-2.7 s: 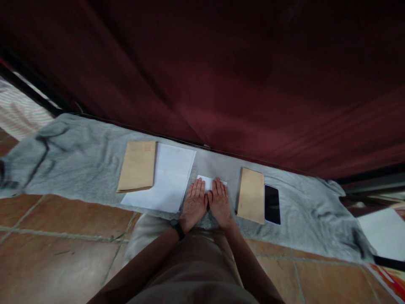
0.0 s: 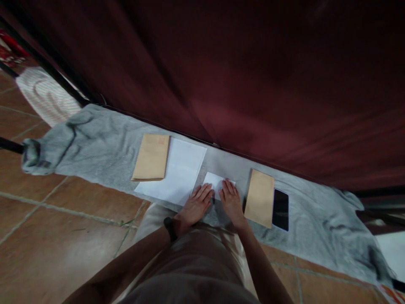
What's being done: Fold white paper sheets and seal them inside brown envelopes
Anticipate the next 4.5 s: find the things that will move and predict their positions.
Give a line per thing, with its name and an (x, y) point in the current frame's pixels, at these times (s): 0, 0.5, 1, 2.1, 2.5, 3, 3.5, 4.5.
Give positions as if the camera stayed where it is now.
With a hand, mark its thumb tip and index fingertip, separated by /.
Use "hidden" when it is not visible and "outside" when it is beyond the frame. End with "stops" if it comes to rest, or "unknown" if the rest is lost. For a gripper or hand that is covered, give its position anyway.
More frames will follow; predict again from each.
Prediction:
folded white paper: (218, 187) (218, 189) (222, 189) (227, 179) (227, 185) (220, 189) (221, 188) (220, 192)
left hand: (209, 202)/(214, 193) (211, 204)/(214, 194) (211, 197)/(211, 181) (210, 185)/(211, 183) (214, 191)/(214, 192) (206, 185)/(205, 183) (207, 190)/(208, 184) (223, 199)/(221, 184)
right hand: (221, 192)/(223, 182) (227, 184)/(224, 180) (234, 185)/(229, 182) (229, 190)/(225, 182) (232, 190)/(229, 187) (236, 194)/(236, 193) (233, 197)/(235, 197) (229, 201)/(234, 192)

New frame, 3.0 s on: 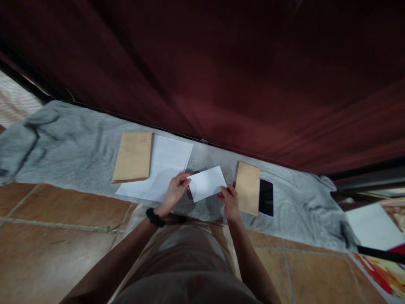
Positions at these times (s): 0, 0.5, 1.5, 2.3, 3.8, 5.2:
left hand: (192, 181)/(191, 179) (194, 186)/(195, 180) (211, 194)/(208, 179) (147, 166)/(136, 156) (122, 170)/(116, 173) (129, 155)/(121, 154)
right hand: (222, 187)/(223, 186) (220, 190)/(222, 190) (216, 194)/(221, 186) (205, 196)/(210, 184) stops

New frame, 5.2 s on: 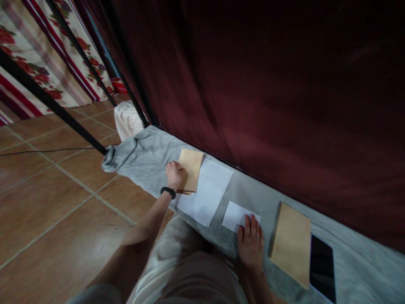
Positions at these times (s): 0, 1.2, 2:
brown envelope: (189, 170) (217, 196) (215, 205)
left hand: (183, 170)/(179, 167) (214, 203)/(206, 204) (208, 218)/(205, 216)
right hand: (240, 230)/(246, 217) (240, 215)/(236, 213) (237, 222)/(234, 221)

